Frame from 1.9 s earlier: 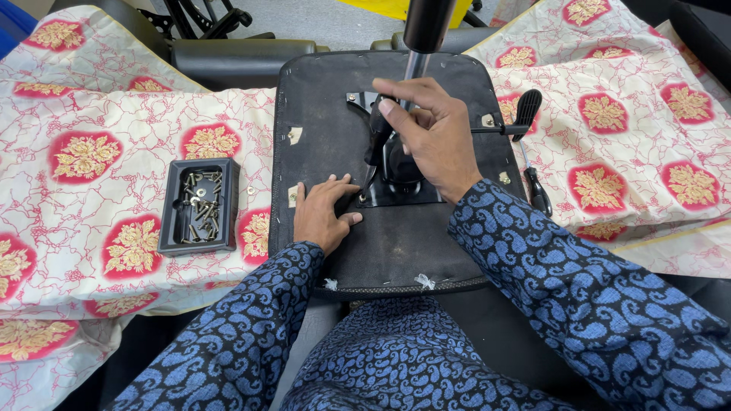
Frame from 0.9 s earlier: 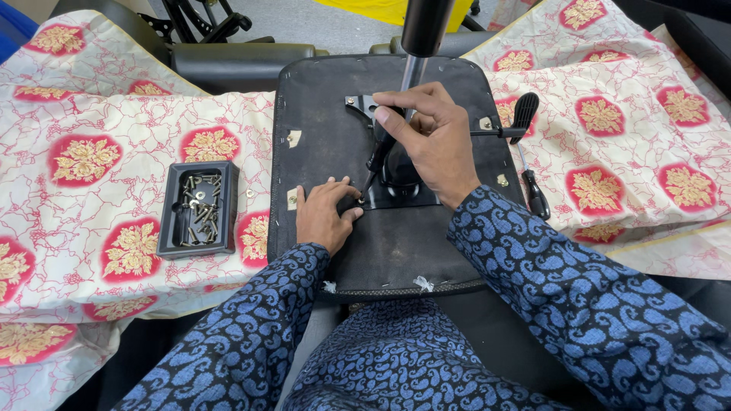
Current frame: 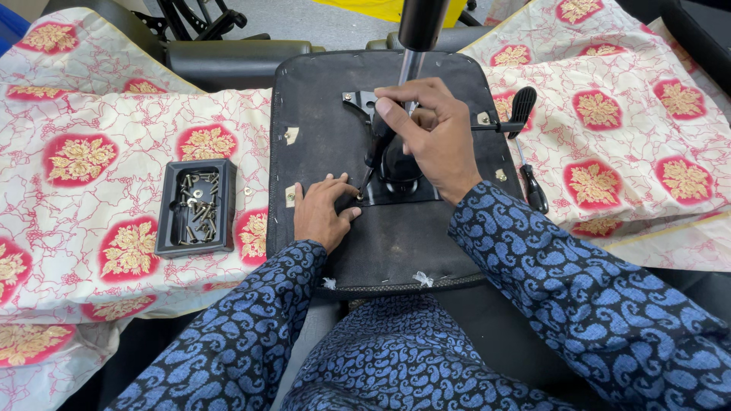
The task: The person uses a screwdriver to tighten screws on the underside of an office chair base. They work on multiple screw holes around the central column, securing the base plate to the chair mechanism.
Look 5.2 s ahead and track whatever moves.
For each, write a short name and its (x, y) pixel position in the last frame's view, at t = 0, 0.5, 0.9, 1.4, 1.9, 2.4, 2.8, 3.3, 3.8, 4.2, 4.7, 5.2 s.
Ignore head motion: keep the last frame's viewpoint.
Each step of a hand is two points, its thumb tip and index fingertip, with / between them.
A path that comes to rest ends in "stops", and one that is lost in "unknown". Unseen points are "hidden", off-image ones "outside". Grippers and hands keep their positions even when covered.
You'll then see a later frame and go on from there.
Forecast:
right hand: (386, 105)/(379, 94) (384, 107)/(378, 96) (386, 107)/(377, 93) (378, 107)/(372, 94) (373, 113)/(369, 99) (372, 112)/(369, 96) (375, 108)/(369, 96) (376, 107)/(370, 95) (373, 104)/(369, 93) (380, 104)/(372, 94) (381, 107)/(373, 93) (374, 108)/(368, 95)

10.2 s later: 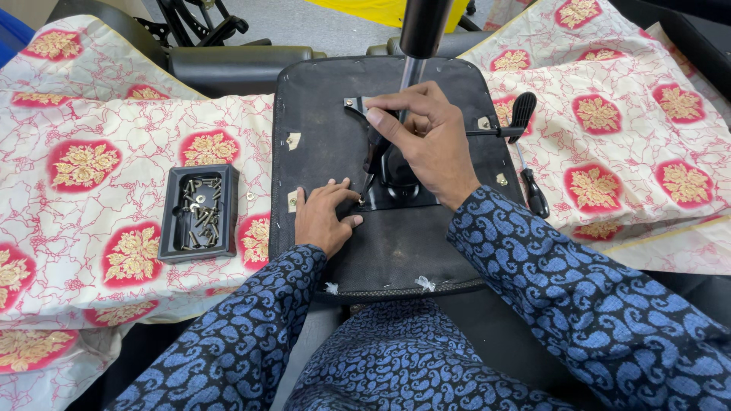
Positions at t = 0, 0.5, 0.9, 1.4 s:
right hand: (372, 117)/(368, 101) (389, 120)/(379, 112) (391, 128)/(381, 104) (393, 126)/(384, 100)

